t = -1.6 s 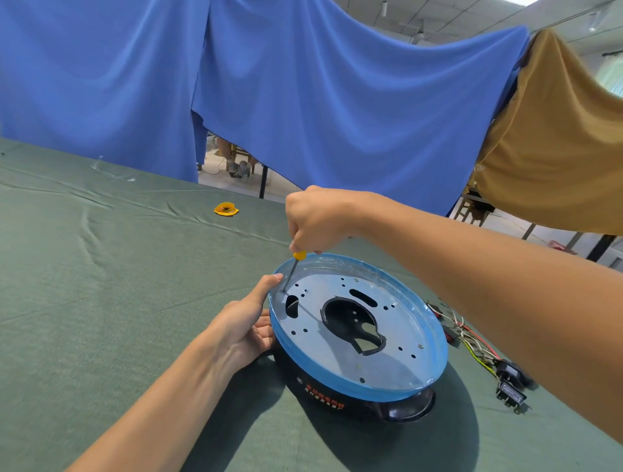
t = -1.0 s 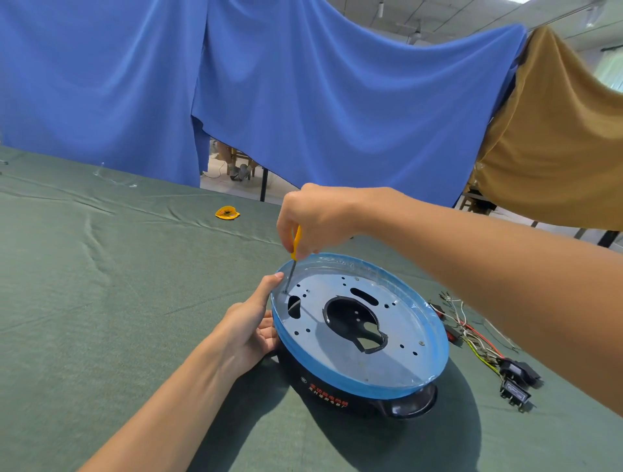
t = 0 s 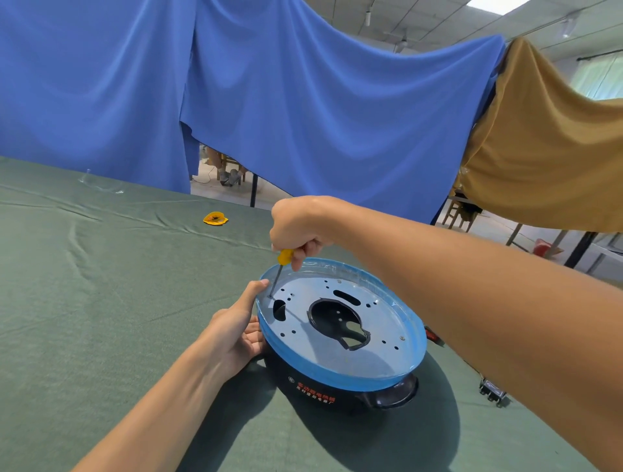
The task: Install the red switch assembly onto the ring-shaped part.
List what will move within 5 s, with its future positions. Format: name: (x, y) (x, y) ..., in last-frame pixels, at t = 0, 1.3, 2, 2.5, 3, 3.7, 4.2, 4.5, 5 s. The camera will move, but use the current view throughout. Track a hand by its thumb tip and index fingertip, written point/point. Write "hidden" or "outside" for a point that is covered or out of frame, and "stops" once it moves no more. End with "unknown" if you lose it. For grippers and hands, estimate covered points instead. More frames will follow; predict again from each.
black and blue ring-shaped housing: (341, 333) (335, 328) (329, 273) (352, 259) (342, 324) (344, 325) stops
yellow-handled screwdriver: (284, 258) (275, 262) (436, 262) (467, 343) (463, 389) (469, 387) (472, 395) stops
red and black rocker switch: (434, 338) (434, 338) (434, 338) (434, 338) (434, 338) (434, 338) (434, 338) (428, 327) (431, 298)
left hand: (274, 285)/(278, 306) (273, 289)/(277, 309) (306, 220)/(294, 244) (387, 284)/(353, 247) (390, 384)/(396, 344) (397, 370)/(389, 357) (421, 336)/(415, 325) (421, 338)/(411, 326) (403, 299)/(396, 290)
right hand: (284, 241)/(294, 252) (277, 240)/(276, 256) (437, 256)/(432, 258) (463, 336)/(463, 334) (459, 380)/(453, 366) (465, 382)/(464, 377) (443, 329)/(435, 326) (422, 326)/(419, 316) (420, 302)/(433, 279)

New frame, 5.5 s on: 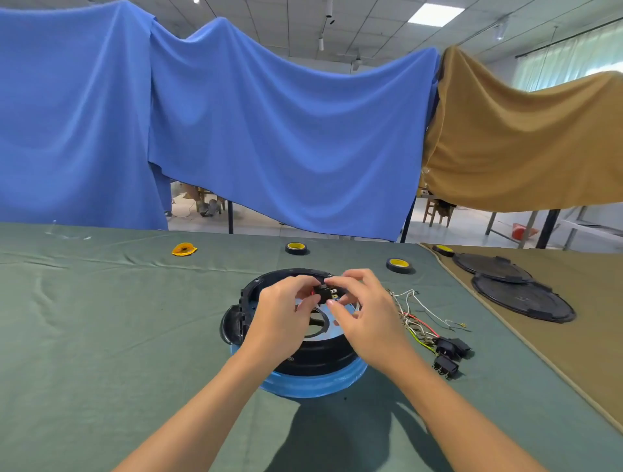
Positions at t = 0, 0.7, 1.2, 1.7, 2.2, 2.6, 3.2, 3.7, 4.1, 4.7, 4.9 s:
black and blue ring-shaped housing: (300, 333) (295, 332) (298, 331) (299, 332) (299, 331) (301, 331) (291, 327) (266, 332) (268, 343) (278, 345) (277, 345)
red and black rocker switch: (326, 293) (228, 290) (221, 319) (229, 325) (232, 328) (237, 330) (246, 334) (276, 364) (315, 363) (339, 355) (339, 352)
left hand: (313, 292)/(318, 281) (227, 296)/(232, 283) (222, 322)/(227, 309) (226, 328)/(228, 315) (229, 331)/(230, 325) (226, 332)/(231, 319) (242, 343)/(237, 337) (272, 349)/(270, 339) (310, 347)/(296, 359) (329, 356)/(327, 352) (328, 355)/(331, 357)
right hand: (328, 299)/(324, 277) (271, 298)/(269, 300) (243, 344)/(250, 319) (244, 341)/(246, 332) (244, 341)/(245, 341) (246, 341)/(249, 345) (260, 349)/(245, 334) (297, 356)/(270, 339) (308, 369)/(316, 361) (340, 359)/(339, 344) (337, 356)/(337, 341)

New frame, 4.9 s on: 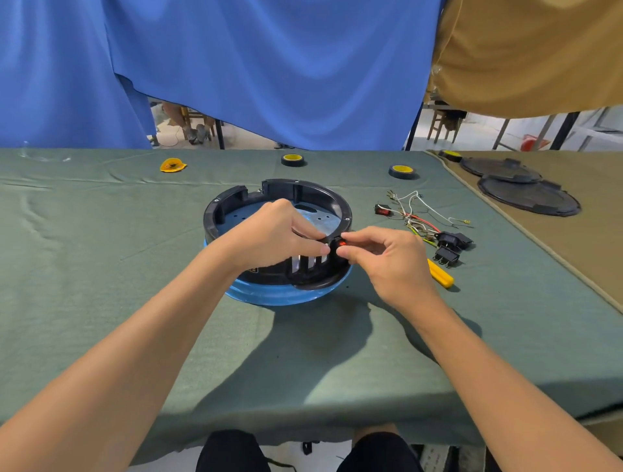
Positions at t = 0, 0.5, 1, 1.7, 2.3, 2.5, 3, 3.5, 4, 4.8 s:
left hand: (330, 246)/(333, 247) (342, 226)/(329, 238) (339, 219)/(321, 242) (343, 236)/(337, 248) (317, 228)/(327, 226) (311, 230)/(321, 226) (308, 232)/(324, 232) (313, 230)/(331, 231) (338, 233)/(342, 236) (333, 248)/(317, 242)
right hand: (339, 249)/(339, 234) (341, 253)/(346, 229) (340, 255)/(345, 250) (343, 254)/(345, 247) (342, 251)/(339, 244) (331, 243)/(336, 225) (341, 242)/(339, 237) (337, 237)/(336, 218) (334, 237)/(326, 225) (321, 239)/(318, 233)

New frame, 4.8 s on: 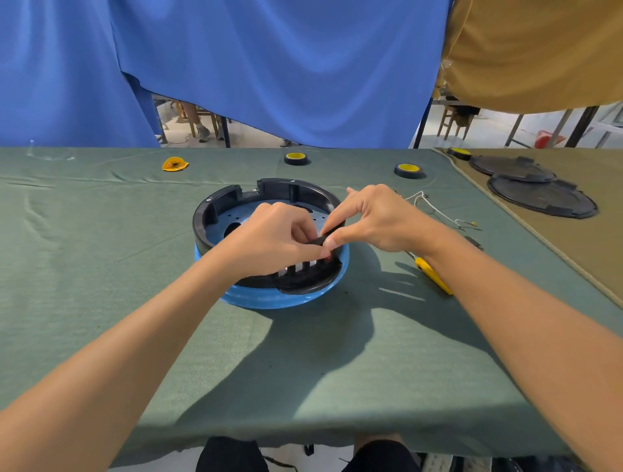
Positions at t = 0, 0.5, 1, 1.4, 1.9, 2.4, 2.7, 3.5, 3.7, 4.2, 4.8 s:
black and blue ring-shaped housing: (271, 242) (272, 239) (273, 239) (274, 234) (274, 204) (282, 225) (285, 230) (284, 219) stops
red and black rocker switch: (328, 250) (322, 251) (322, 249) (319, 240) (305, 181) (323, 220) (342, 238) (342, 222) stops
red and black rocker switch: (388, 210) (388, 210) (388, 210) (388, 210) (388, 210) (388, 210) (388, 210) (384, 211) (386, 210) (385, 209) (371, 195)
left hand: (332, 252)/(315, 246) (325, 252)/(291, 252) (314, 243)/(305, 254) (320, 225)/(301, 240) (315, 162)/(274, 188) (328, 203)/(306, 225) (344, 218)/(313, 240) (345, 203)/(319, 223) (345, 203)/(315, 224) (341, 201)/(310, 221) (327, 188)/(306, 213)
right hand: (319, 243)/(316, 237) (325, 241)/(319, 229) (341, 236)/(321, 227) (328, 234)/(317, 216) (309, 212)/(317, 142) (360, 220)/(344, 182) (409, 217)/(392, 213) (379, 217)/(375, 196) (386, 207)/(379, 191) (380, 207)/(389, 210) (369, 194)/(372, 198)

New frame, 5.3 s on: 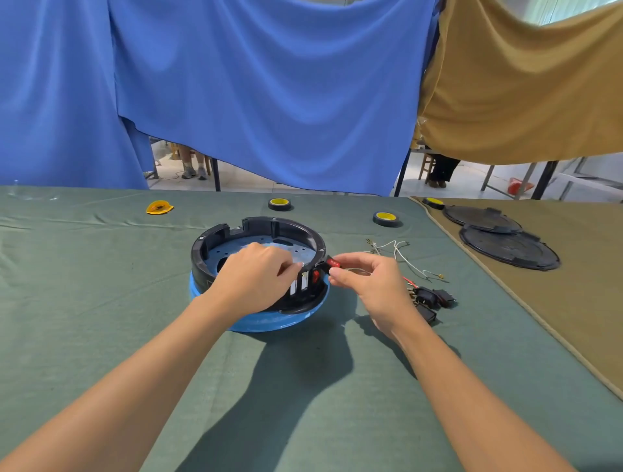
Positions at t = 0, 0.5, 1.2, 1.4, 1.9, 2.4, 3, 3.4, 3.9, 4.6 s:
red and black rocker switch: (328, 265) (324, 274) (325, 270) (324, 270) (318, 281) (311, 282) stops
left hand: (298, 258)/(279, 279) (315, 272)/(319, 275) (320, 277)/(319, 275) (319, 276)/(320, 276) (298, 279)/(299, 272) (301, 280)/(298, 253) (299, 281)/(299, 256) (300, 283)/(302, 268) (299, 281)/(298, 270) (300, 280)/(299, 274)
right hand: (331, 274)/(329, 263) (327, 280)/(327, 264) (333, 270)/(320, 260) (317, 273)/(320, 263) (323, 284)/(320, 265) (313, 283)/(312, 273) (309, 280)/(306, 268) (310, 286)/(306, 270) (308, 290)/(304, 276) (313, 285)/(311, 274)

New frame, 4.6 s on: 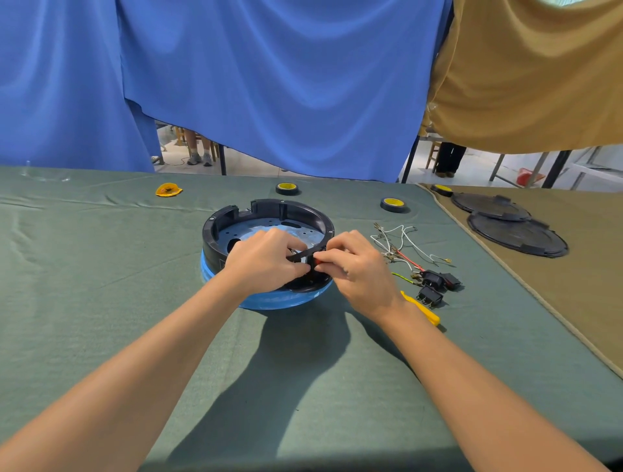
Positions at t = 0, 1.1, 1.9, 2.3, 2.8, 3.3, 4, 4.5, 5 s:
black and blue ring-shaped housing: (268, 254) (270, 253) (269, 253) (269, 252) (270, 253) (278, 263) stops
red and black rocker switch: hidden (321, 263) (316, 265) (323, 264) (332, 263) (342, 262) stops
red and black rocker switch: (316, 261) (312, 264) (307, 264) (306, 263) (308, 267) (317, 267) (329, 267) stops
red and black rocker switch: (430, 296) (430, 296) (430, 296) (430, 296) (430, 296) (427, 286) (423, 273) (356, 275) (340, 256)
left hand: (309, 260)/(308, 254) (310, 248)/(301, 251) (311, 262)/(294, 248) (309, 263)/(291, 254) (310, 247)/(295, 248) (335, 248)/(310, 259) (328, 268)/(310, 252) (326, 272)/(312, 257) (342, 264)/(335, 242)
right hand: (322, 265)/(320, 254) (312, 249)/(308, 248) (309, 250)/(302, 246) (308, 251)/(303, 247) (319, 248)/(306, 246) (397, 257)/(383, 253) (401, 267)/(403, 244) (343, 252)/(345, 256) (333, 243)/(333, 246)

